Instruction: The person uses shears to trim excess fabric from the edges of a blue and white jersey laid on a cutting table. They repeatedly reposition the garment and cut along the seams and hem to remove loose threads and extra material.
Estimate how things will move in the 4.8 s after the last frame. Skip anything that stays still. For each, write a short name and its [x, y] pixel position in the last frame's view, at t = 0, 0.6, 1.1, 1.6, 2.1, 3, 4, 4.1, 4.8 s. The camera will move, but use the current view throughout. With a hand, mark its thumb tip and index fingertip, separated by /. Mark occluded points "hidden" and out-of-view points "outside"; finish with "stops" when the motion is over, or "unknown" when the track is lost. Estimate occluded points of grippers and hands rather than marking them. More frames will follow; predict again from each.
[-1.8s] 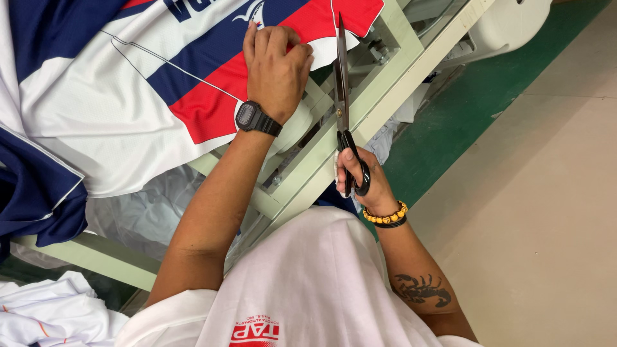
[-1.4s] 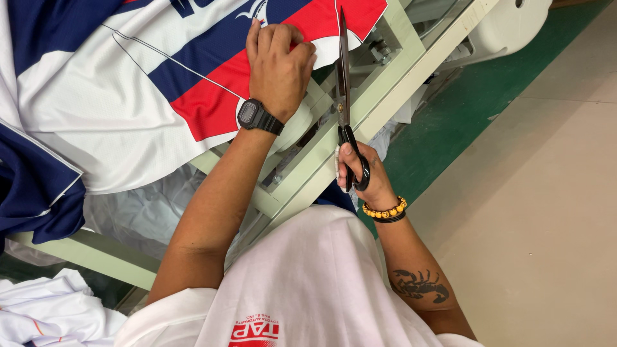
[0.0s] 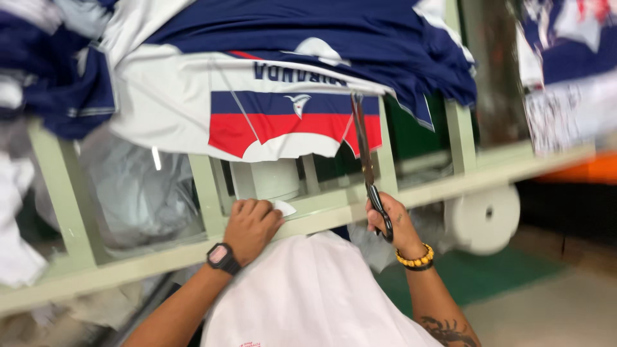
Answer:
black-handled shears: [370, 183] [401, 191] [407, 192] [395, 190] [388, 181] [397, 167] [381, 153] [381, 152] [372, 144]
blue, white and red jersey fabric: [294, 63] [294, 63] [337, 73] [330, 84] [332, 86] [328, 86] [320, 84] [319, 83] [315, 77]
small white fabric scrap: [283, 207] [248, 226] hidden hidden hidden hidden hidden hidden hidden
left hand: [278, 225]/[274, 219] [270, 228]/[258, 213] [340, 170]/[333, 159] [331, 159]/[328, 159] stops
right hand: [370, 213]/[370, 212] [422, 221]/[418, 217] [428, 222]/[430, 217] [414, 222]/[417, 216] [400, 205]/[407, 201] [413, 192]/[423, 185] [402, 176]/[412, 168] [402, 176]/[414, 167] [400, 162]/[408, 154]

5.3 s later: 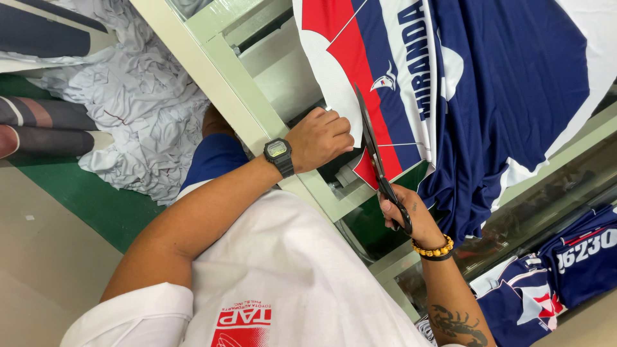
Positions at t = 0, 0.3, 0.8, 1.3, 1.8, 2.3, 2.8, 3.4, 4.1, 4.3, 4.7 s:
black-handled shears: [379, 172] [382, 170] [380, 164] [385, 158] [384, 146] [386, 139] [396, 127] [390, 109] [392, 107] [394, 110] [401, 180]
blue, white and red jersey fabric: [448, 82] [449, 82] [448, 87] [447, 83] [446, 79] [444, 77] [444, 74] [445, 70] [448, 67] [449, 72] [453, 67]
left hand: [348, 149]/[345, 144] [349, 151]/[345, 146] [337, 122]/[327, 99] stops
right hand: [381, 201]/[383, 208] [380, 202]/[386, 206] [386, 194]/[387, 200] [387, 189]/[393, 193] [389, 173]/[393, 178] [389, 169]/[397, 172] [404, 159]/[417, 160] [406, 138]/[411, 140] [402, 138]/[411, 136] [406, 139]/[415, 137] [425, 226]/[410, 217]

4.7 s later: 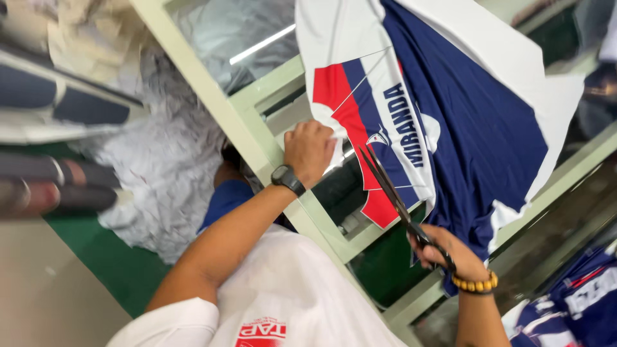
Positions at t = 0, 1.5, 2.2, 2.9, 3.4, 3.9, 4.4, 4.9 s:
black-handled shears: [402, 212] [280, 166] [281, 164] [289, 221] [390, 173] [391, 148] [387, 145] [393, 138]
blue, white and red jersey fabric: [434, 120] [385, 116] [388, 116] [412, 105] [444, 100] [444, 103] [441, 108] [442, 101]
left hand: [333, 139]/[330, 131] [305, 115]/[308, 107] [304, 114]/[309, 106] [308, 114]/[314, 96] [305, 109]/[309, 106] [302, 118]/[303, 111] [307, 122]/[307, 117] [309, 121]/[307, 118]
right hand: [427, 249]/[413, 247] [260, 176]/[250, 191] [261, 172]/[250, 192] [268, 252]/[270, 262] [412, 203]/[406, 213] [411, 169]/[410, 180] [408, 166]/[406, 170] [415, 158]/[414, 163]

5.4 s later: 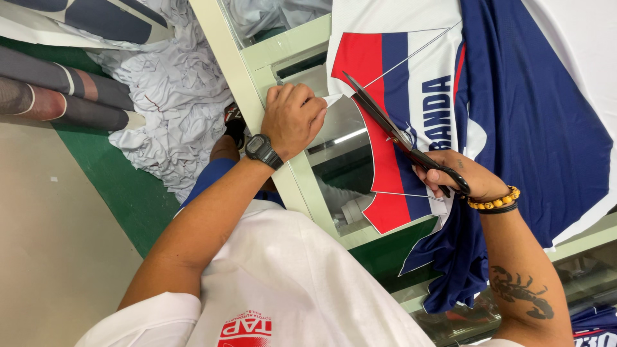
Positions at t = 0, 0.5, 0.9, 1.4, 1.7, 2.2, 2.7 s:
black-handled shears: [409, 147] [403, 146] [406, 144] [402, 143] [408, 141] [408, 137] [408, 127]
blue, white and red jersey fabric: [472, 123] [469, 121] [467, 122] [456, 127] [459, 127] [456, 123] [459, 116]
left hand: [324, 110]/[323, 108] [323, 110]/[322, 107] [321, 110]/[321, 108] [328, 101]/[326, 76] [326, 100]/[327, 74] [324, 99]/[325, 71] [324, 95]/[325, 69]
right hand: [429, 173]/[422, 179] [420, 173]/[420, 178] [421, 171]/[424, 175] [422, 173]/[430, 176] [429, 172]/[437, 172] [432, 167]/[439, 171] [429, 156]/[435, 156]

